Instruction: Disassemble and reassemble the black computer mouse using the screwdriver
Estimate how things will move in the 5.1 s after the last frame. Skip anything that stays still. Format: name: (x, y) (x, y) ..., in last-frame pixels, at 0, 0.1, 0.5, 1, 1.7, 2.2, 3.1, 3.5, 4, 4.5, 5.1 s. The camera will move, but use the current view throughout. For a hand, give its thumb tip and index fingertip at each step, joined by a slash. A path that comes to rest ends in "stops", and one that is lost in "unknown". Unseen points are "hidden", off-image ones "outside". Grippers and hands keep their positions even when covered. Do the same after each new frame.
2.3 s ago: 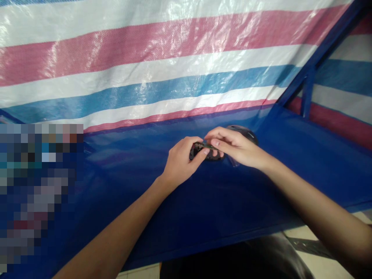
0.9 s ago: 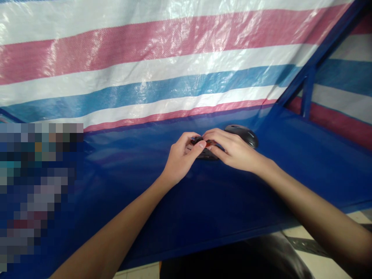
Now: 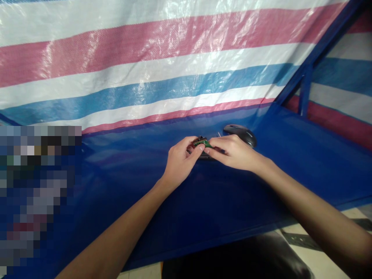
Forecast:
green mouse circuit board: (202, 143) (202, 144) (204, 147) (205, 148) (207, 151) (209, 155) (208, 143) (207, 144) (205, 144) (204, 146) (203, 147)
left hand: (202, 146)/(201, 142) (200, 146)/(200, 140) (200, 148)/(202, 141) (202, 151)/(204, 145) (206, 150)/(204, 147) (209, 151)/(205, 151) (205, 146)/(203, 147) (207, 149)/(204, 151) (206, 149)/(202, 148) (207, 152)/(202, 149) (207, 149)/(201, 141)
right hand: (207, 150)/(215, 156) (207, 151)/(215, 157) (206, 152)/(212, 157) (207, 154)/(201, 144) (208, 154)/(203, 145) (208, 156)/(210, 153) (211, 151)/(215, 151) (211, 149)/(207, 144) (211, 152)/(204, 141) (211, 154)/(202, 142) (214, 155)/(198, 137)

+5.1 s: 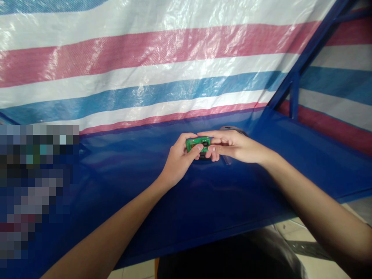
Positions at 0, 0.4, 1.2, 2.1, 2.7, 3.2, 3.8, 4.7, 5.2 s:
left hand: (202, 146)/(197, 140) (204, 150)/(195, 139) (204, 148)/(196, 139) (205, 150)/(199, 141) (204, 151)/(198, 143) (202, 152)/(197, 145) (201, 152)/(196, 147) (198, 153)/(194, 145) (198, 154)/(194, 145)
right hand: (208, 151)/(194, 135) (212, 155)/(192, 137) (207, 148)/(194, 138) (208, 147)/(197, 139) (208, 153)/(197, 141) (208, 152)/(195, 142) stops

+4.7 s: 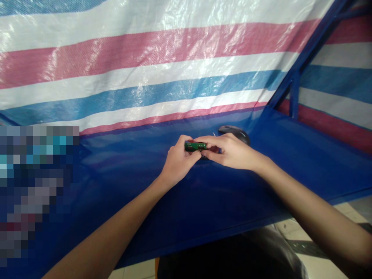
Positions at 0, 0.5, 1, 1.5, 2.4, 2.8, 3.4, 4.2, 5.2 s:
green mouse circuit board: (196, 146) (196, 147) (197, 146) (196, 146) (200, 141) (200, 142) (202, 143) (207, 153) (206, 153)
left hand: (197, 153)/(193, 145) (197, 154)/(194, 145) (199, 152)/(195, 146) (198, 153)/(194, 146) (183, 133)/(180, 140) (194, 138)/(190, 147) (201, 155)/(200, 158) (203, 152)/(203, 153) (205, 149)/(203, 148)
right hand: (206, 152)/(192, 143) (206, 151)/(193, 144) (206, 150)/(194, 142) (207, 151)/(192, 144) (207, 149)/(200, 137) (204, 150)/(204, 143) (203, 154)/(203, 142) (203, 157)/(207, 155) (203, 150)/(211, 154)

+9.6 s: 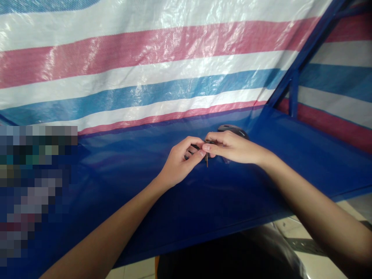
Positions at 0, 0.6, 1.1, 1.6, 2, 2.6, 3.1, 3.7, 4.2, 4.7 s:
green mouse circuit board: (207, 153) (207, 152) (207, 152) (206, 152) (207, 152) (206, 151) (206, 151) (205, 145) stops
left hand: (206, 151)/(205, 147) (206, 151)/(205, 146) (205, 149)/(203, 147) (205, 148)/(203, 146) (205, 149)/(202, 144) (204, 149)/(200, 143) (202, 149)/(198, 140) (188, 133)/(193, 134) (180, 129)/(192, 134) (181, 128)/(192, 134)
right hand: (202, 148)/(211, 153) (202, 148)/(212, 152) (202, 148)/(210, 152) (202, 149)/(210, 152) (203, 148)/(210, 152) (202, 148)/(210, 152) (202, 149)/(209, 152) (199, 155)/(207, 146) stops

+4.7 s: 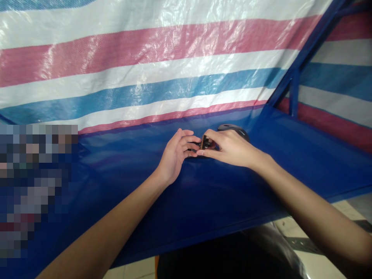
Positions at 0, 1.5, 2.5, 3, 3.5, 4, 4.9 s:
left hand: (181, 128)/(192, 134) (182, 128)/(193, 133) (186, 130)/(196, 137) (194, 136)/(203, 141) (193, 136)/(201, 140) (194, 137)/(202, 141) (198, 140)/(204, 142)

